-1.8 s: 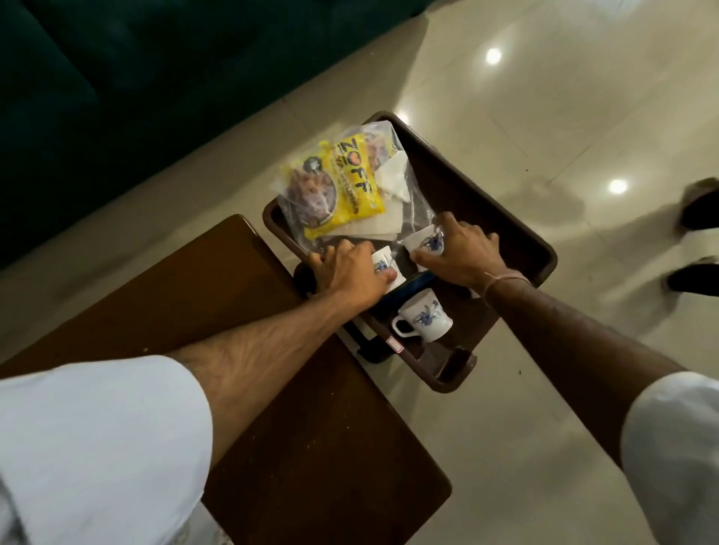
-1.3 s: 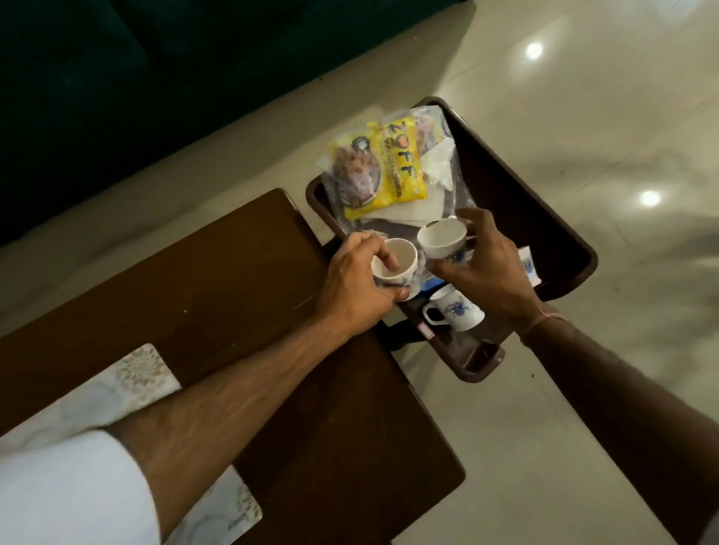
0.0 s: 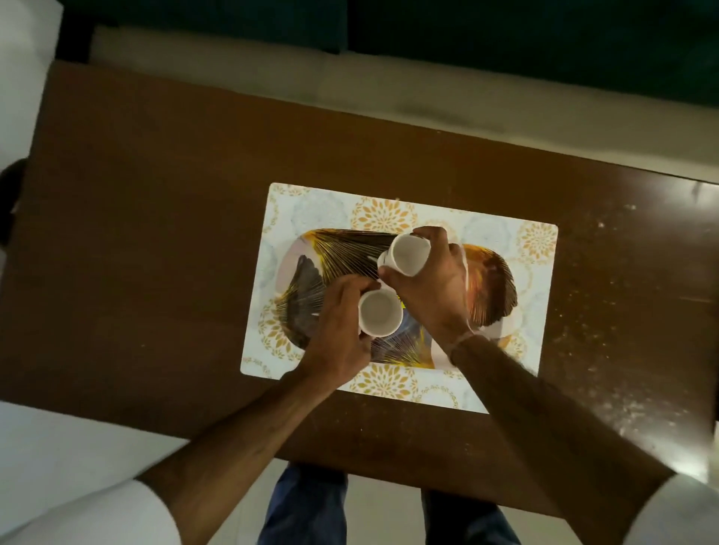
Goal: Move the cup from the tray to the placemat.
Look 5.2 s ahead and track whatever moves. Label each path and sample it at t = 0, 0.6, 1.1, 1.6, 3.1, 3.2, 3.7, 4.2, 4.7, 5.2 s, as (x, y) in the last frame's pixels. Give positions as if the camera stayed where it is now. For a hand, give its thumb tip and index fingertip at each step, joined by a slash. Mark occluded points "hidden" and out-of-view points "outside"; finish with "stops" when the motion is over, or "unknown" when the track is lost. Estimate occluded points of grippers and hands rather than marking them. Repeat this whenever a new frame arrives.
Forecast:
white cup with blue print: (407, 255) (379, 267) (377, 272) (377, 272) (377, 272) (377, 272) (377, 272) (377, 272) (377, 272) (381, 263)
white cup with blue print: outside outside outside outside outside outside (594, 339) (438, 330) (426, 332) (426, 324)
white cup with blue print: outside outside outside outside outside outside (700, 328) (465, 279) (428, 269) (428, 266)
left hand: (377, 334)/(373, 285) (386, 337)/(362, 289) (392, 283)/(363, 232) (602, 295)/(589, 259) outside outside (633, 362)/(592, 312) (470, 324)/(418, 312) (463, 362)/(405, 335) (383, 303)/(390, 273)
right hand: (380, 269)/(415, 235) (401, 285)/(356, 251) (429, 288)/(415, 222) (628, 291)/(638, 259) outside outside (679, 341)/outside (439, 299)/(471, 257) (405, 292)/(442, 239) (432, 310)/(430, 283)

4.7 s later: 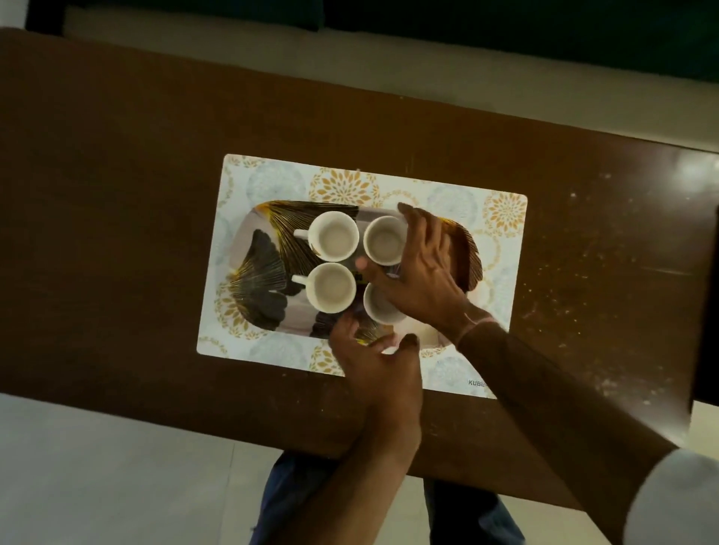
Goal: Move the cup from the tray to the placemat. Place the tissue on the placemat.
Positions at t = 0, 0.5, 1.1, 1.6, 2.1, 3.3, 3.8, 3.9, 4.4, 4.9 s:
left hand: (419, 336)/(359, 309) (337, 276)/(344, 245) (390, 249)/(385, 223) (648, 279)/(652, 262) outside outside outside outside outside outside
right hand: (358, 263)/(400, 209) (390, 283)/(388, 256) (424, 267)/(435, 233) (707, 301)/(714, 285) outside outside outside unknown

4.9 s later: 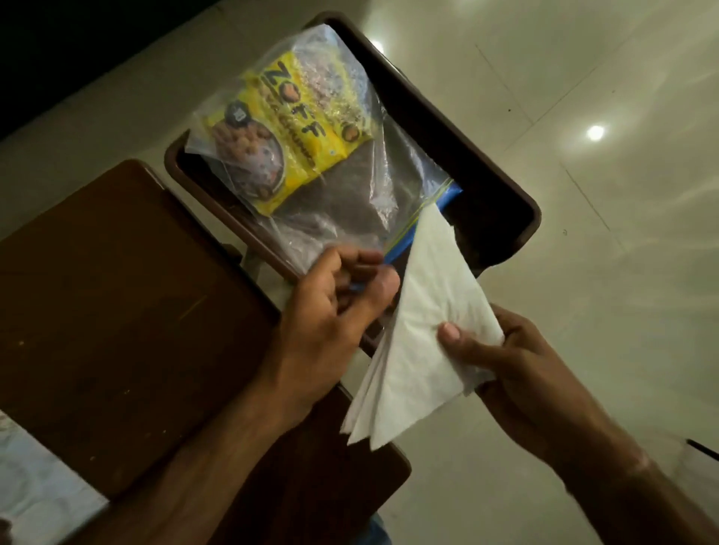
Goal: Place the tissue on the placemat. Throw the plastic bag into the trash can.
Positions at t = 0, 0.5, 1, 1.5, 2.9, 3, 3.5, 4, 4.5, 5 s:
folded white tissues: (427, 331) (312, 488) outside outside outside outside outside outside outside outside
left hand: (395, 282)/(384, 261) (285, 499)/(292, 441) outside outside outside outside outside outside outside/(72, 514) (348, 293)/(336, 258)
right hand: (442, 332)/(429, 312) (211, 460)/(167, 388) outside outside outside outside outside outside (77, 473)/(93, 427) (401, 268)/(416, 240)

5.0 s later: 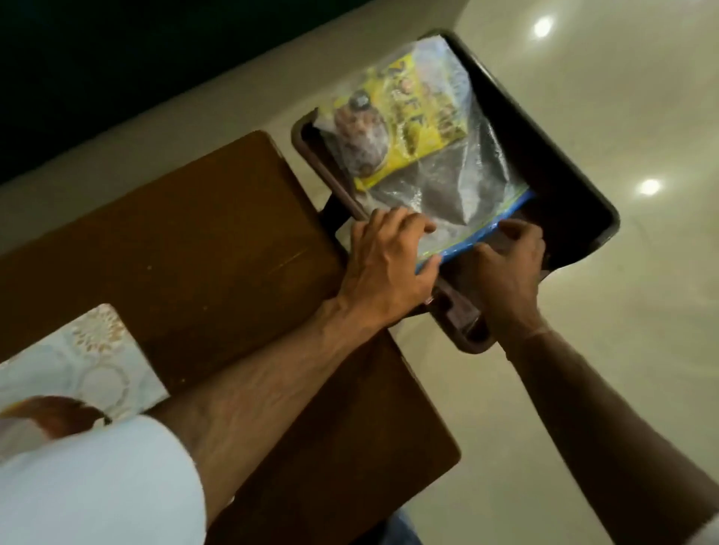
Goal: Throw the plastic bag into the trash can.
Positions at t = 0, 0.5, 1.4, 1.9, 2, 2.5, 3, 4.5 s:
clear zip bag with blue seal: (418, 152) (422, 140) (382, 194) (311, 156) (294, 143) (230, 258) outside hidden
yellow Zoff snack bag: (382, 126) (382, 126) (440, 212) (476, 238) (459, 220) (462, 208) (462, 208) hidden
yellow Zoff snack bag: (440, 103) (440, 103) (480, 250) (497, 182) (504, 176) (489, 173) (489, 173) hidden
left hand: (437, 260)/(429, 229) (490, 193)/(481, 183) (296, 104)/(288, 102) (212, 126)/(211, 120) (198, 131)/(195, 116) (102, 182)/(123, 151) outside unknown
right hand: (482, 251)/(498, 228) (455, 183)/(455, 175) (491, 198)/(473, 186) (501, 216)/(489, 191) (490, 207)/(482, 188) (279, 173)/(306, 133) outside unknown

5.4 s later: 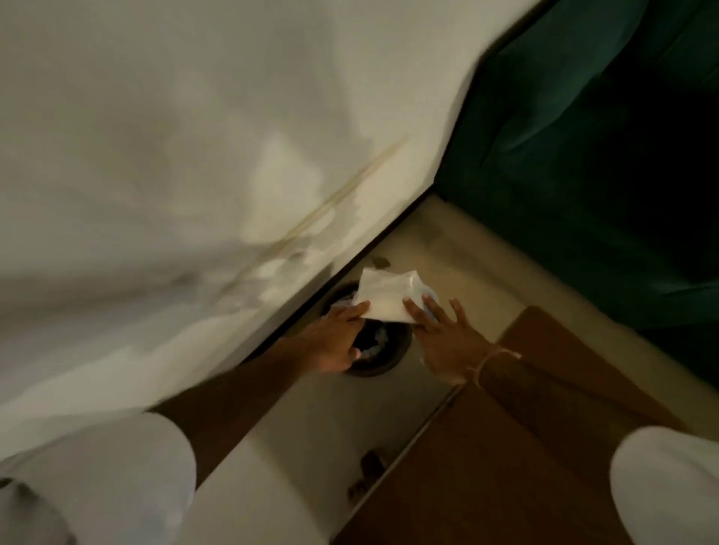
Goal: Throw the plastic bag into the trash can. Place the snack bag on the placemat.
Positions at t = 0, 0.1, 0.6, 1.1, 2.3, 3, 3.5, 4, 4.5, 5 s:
clear zip bag with blue seal: (389, 296) (371, 305) (363, 336) (367, 326) hidden hidden hidden hidden hidden hidden
left hand: (360, 352)/(363, 314) (352, 354)/(351, 322) (356, 358)/(347, 351) (362, 342)/(356, 320) unknown
right hand: (418, 352)/(403, 316) (393, 352)/(387, 323) (378, 359)/(377, 348) (373, 341)/(370, 320) unknown

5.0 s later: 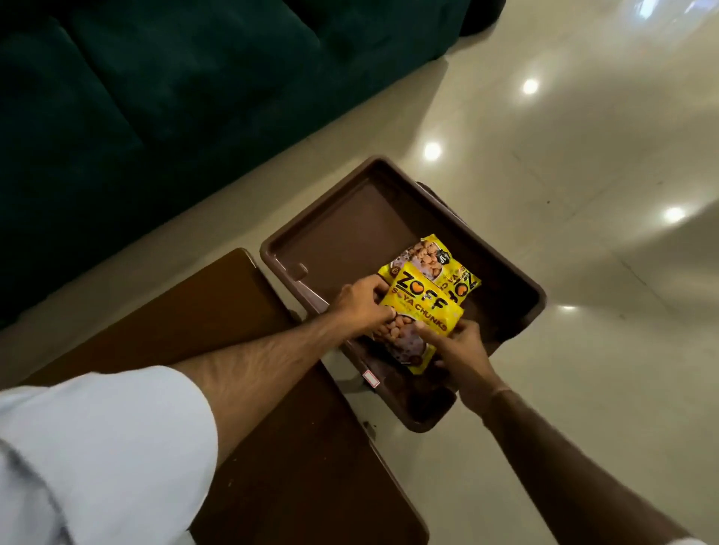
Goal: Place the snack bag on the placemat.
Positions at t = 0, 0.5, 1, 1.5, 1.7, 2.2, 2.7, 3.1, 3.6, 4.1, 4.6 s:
yellow Zoff snack bag: (413, 317) (437, 339) (447, 334) (449, 328) (450, 315) (268, 325) (69, 512) outside outside outside outside
yellow Zoff snack bag: (436, 267) (443, 270) (398, 283) (398, 292) (388, 277) (135, 328) outside outside outside outside outside
left hand: (391, 312)/(390, 295) (432, 271)/(427, 235) (387, 291)/(377, 236) (400, 308)/(388, 293) (395, 302)/(384, 281) (144, 355)/(157, 318) outside outside outside outside outside
right hand: (416, 324)/(437, 323) (443, 338)/(442, 327) (458, 330)/(453, 318) (437, 336)/(445, 319) (436, 325)/(437, 305) (262, 343)/(262, 312) (78, 516)/(77, 483) outside/(99, 503) outside/(48, 491) outside/(45, 514) outside/(87, 489)

